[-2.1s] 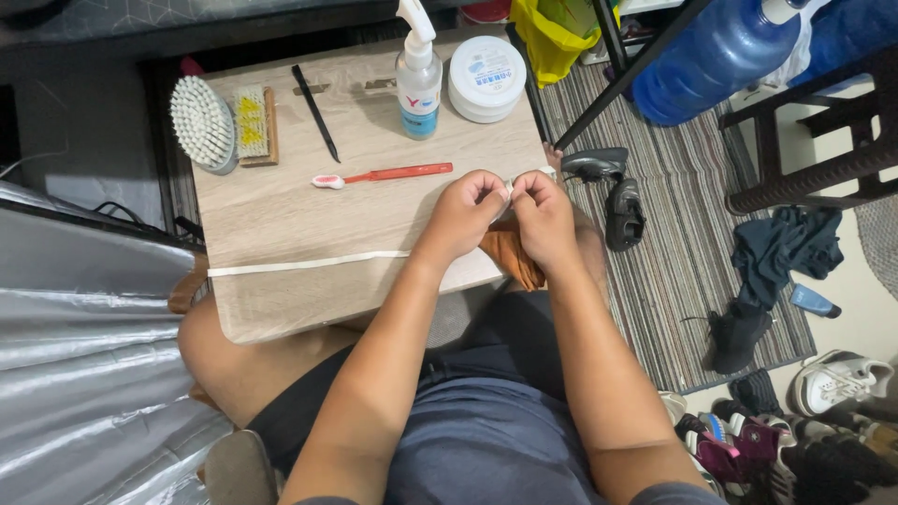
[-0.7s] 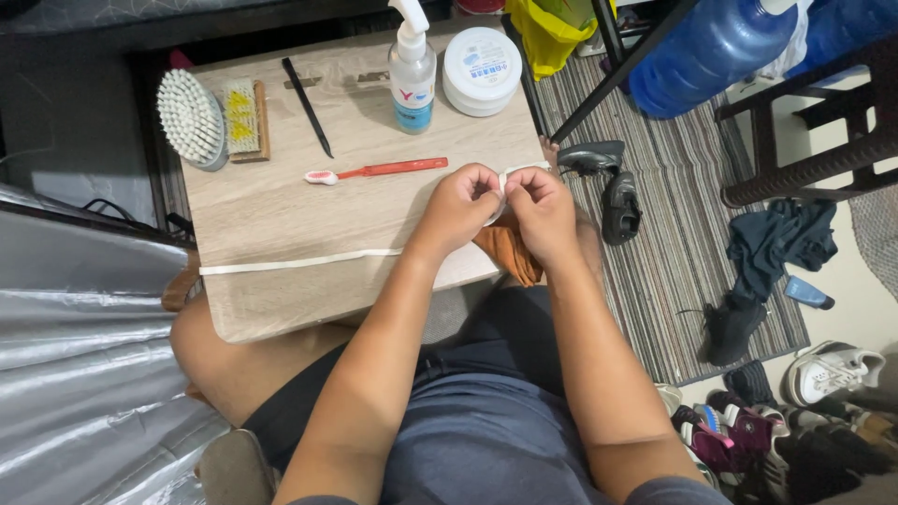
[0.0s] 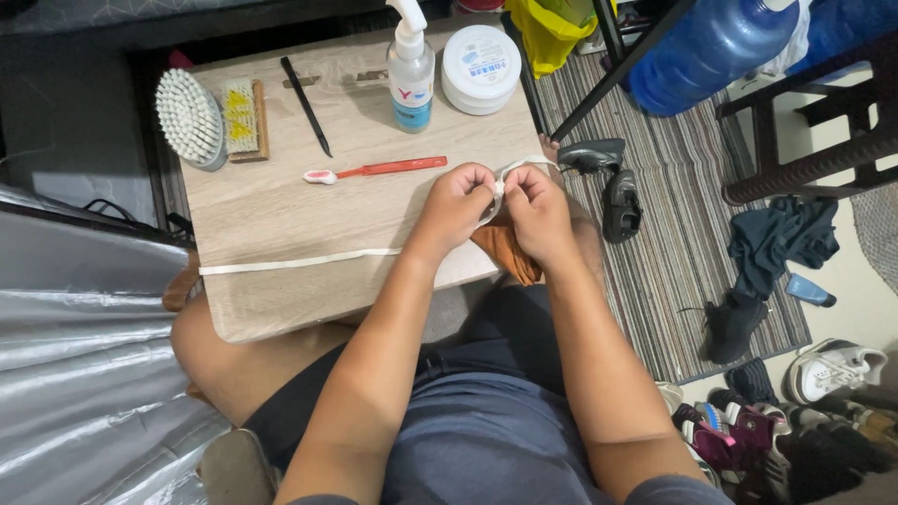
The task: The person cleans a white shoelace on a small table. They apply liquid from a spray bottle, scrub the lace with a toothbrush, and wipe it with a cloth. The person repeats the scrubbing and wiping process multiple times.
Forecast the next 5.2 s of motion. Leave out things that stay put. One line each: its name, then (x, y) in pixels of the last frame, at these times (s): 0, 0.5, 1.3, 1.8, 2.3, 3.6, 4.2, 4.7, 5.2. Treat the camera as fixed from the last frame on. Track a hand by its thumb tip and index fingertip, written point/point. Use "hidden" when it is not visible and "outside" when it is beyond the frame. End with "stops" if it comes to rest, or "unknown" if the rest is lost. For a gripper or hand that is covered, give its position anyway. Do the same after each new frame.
white shoelace: (391, 251) (389, 253) (411, 238) (351, 257) (369, 243) stops
orange cloth: (507, 251) (507, 251) (479, 239) (494, 240) stops
left hand: (488, 191)/(497, 191) (493, 194)/(497, 185) (429, 256)/(427, 237) (424, 261)/(428, 238) (445, 288)/(417, 243) (448, 297)/(417, 247) (449, 297)/(417, 247) (449, 297)/(417, 246) (458, 296)/(410, 231)
right hand: (507, 187)/(504, 191) (506, 184)/(503, 186) (466, 254)/(480, 224) (452, 238)/(443, 214) (461, 237)/(455, 209) (433, 251)/(434, 219) (444, 242)/(451, 209) (445, 237)/(456, 201) (443, 239)/(456, 202)

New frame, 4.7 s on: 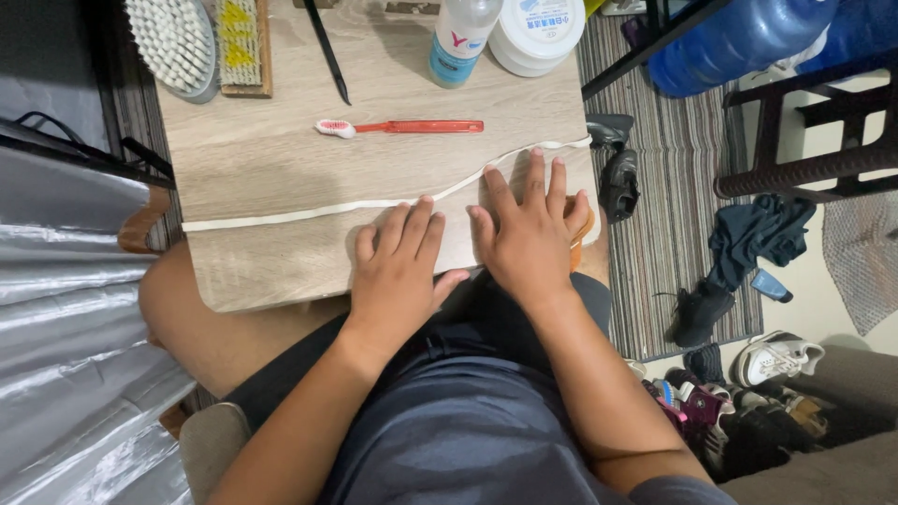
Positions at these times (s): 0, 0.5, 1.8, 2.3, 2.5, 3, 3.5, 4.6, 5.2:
spray bottle with blue label: (460, 35) (460, 35) (460, 35) (460, 35) (460, 35) (460, 35) (460, 35) (510, 295) (516, 281)
left hand: (470, 273)/(442, 213) (476, 272)/(435, 195) (442, 269)/(399, 193) (454, 274)/(400, 194) (457, 278)/(398, 195) (454, 263)/(429, 190) (468, 279)/(418, 180) (441, 276)/(426, 202) (452, 267)/(427, 202)
right hand: (473, 207)/(489, 169) (471, 209)/(488, 170) (432, 223)/(420, 185) (440, 221)/(440, 181) (449, 214)/(448, 177) (453, 210)/(455, 178) (476, 73)/outside (486, 247)/(473, 229) (492, 226)/(483, 216)

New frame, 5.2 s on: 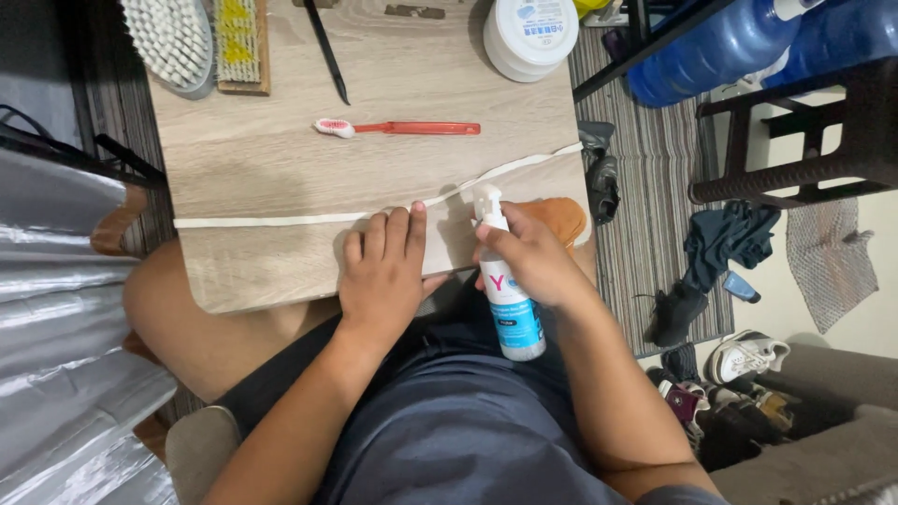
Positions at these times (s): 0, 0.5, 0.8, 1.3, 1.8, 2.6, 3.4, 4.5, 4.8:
spray bottle with blue label: (507, 283) (510, 273) (529, 175) (423, 18) (433, 24) stops
red toothbrush: (397, 128) (397, 128) (397, 128) (397, 128) (397, 128) (527, 221) (417, 190) (494, 207) (482, 219)
left hand: (443, 270)/(419, 206) (446, 271)/(420, 206) (449, 272)/(422, 204) (444, 270)/(413, 198) (439, 266)/(419, 205) (448, 256)/(417, 204) (421, 239)/(419, 207) (441, 249)/(412, 205) (433, 252)/(413, 203)
right hand: (484, 230)/(474, 220) (491, 221)/(483, 213) (526, 135)/(545, 112) outside (403, 138)/(392, 100) (522, 239)/(524, 213) (417, 212)/(431, 205) (497, 230)/(488, 202) (479, 244)/(471, 215)

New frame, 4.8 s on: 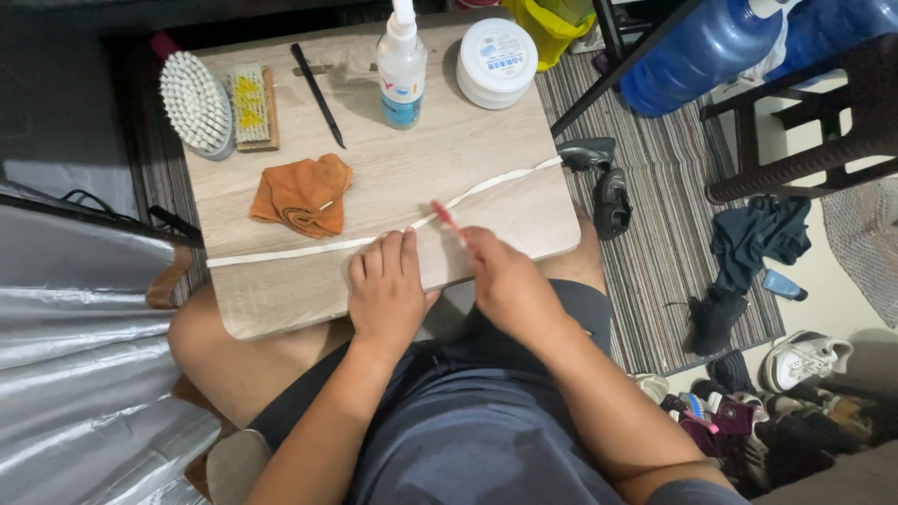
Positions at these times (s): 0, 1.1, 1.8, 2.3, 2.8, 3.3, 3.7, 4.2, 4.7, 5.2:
red toothbrush: (460, 234) (494, 213) (455, 239) (443, 245) (490, 206) (494, 198) (454, 237) (484, 206) (526, 189) (498, 201)
left hand: (435, 274)/(409, 231) (441, 274)/(409, 233) (434, 274)/(409, 233) (438, 290)/(410, 229) stops
right hand: (472, 259)/(461, 234) (507, 235)/(497, 222) (474, 267)/(461, 245) (465, 275)/(451, 248) (498, 242)/(491, 217) (506, 224)/(495, 204) (476, 262)/(461, 245) (495, 237)/(482, 213) (528, 210)/(524, 194) (509, 233)/(500, 211)

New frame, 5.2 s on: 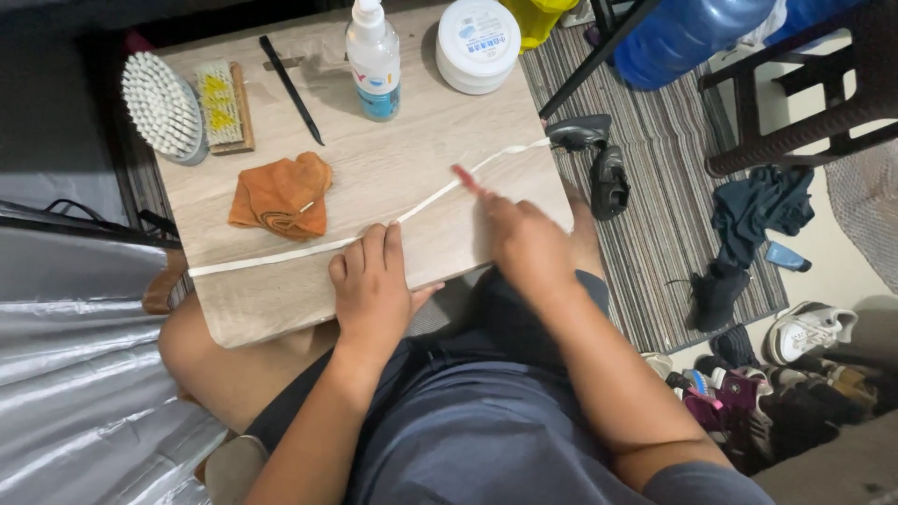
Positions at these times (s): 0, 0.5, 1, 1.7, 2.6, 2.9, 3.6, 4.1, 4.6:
red toothbrush: (484, 196) (438, 236) (472, 218) (450, 225) (473, 215) (500, 198) (486, 211) (530, 184) (494, 202)
right hand: (500, 227)/(491, 205) (459, 263)/(446, 244) (486, 242)/(478, 229) (468, 250)/(460, 231) (485, 237)/(480, 224) (510, 224)/(506, 209) (497, 231)/(491, 212) (534, 206)/(529, 189) (505, 229)/(494, 209)

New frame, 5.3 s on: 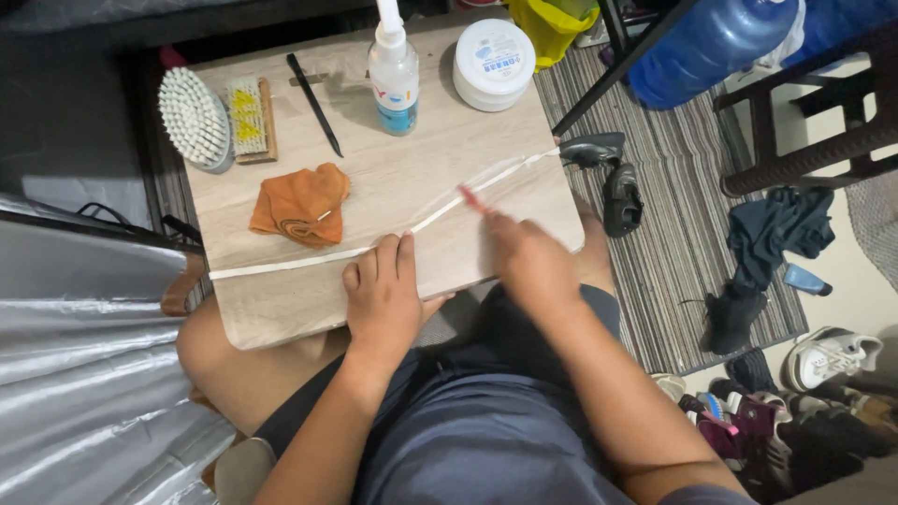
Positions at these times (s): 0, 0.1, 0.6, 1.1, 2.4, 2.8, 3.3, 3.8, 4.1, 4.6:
white shoelace: (384, 243) (387, 243) (385, 242) (390, 245) (392, 238) (391, 237) (371, 244) (405, 222) (365, 241) (383, 231)
red toothbrush: (491, 216) (520, 198) (474, 225) (561, 160) (531, 188) (535, 183) stops
orange cloth: (300, 206) (300, 206) (300, 206) (300, 206) (479, 170) (474, 172) (427, 195) (351, 223) (420, 182) (468, 192)
left hand: (447, 296)/(409, 237) (449, 296)/(410, 237) (446, 294)/(409, 237) (457, 309)/(408, 236) (500, 197)/(505, 179) (485, 204)/(500, 177) (440, 233)/(452, 204) (360, 256)/(364, 224) (427, 208)/(426, 171) (480, 225)/(491, 198)
right hand: (500, 240)/(495, 223) (527, 217)/(524, 207) (488, 249)/(479, 232) (555, 175)/(545, 158) (535, 196)/(541, 137) (538, 190)/(538, 139) (541, 191)/(538, 155) (540, 189)/(539, 154) (535, 188)/(534, 159) (533, 187)/(533, 167)

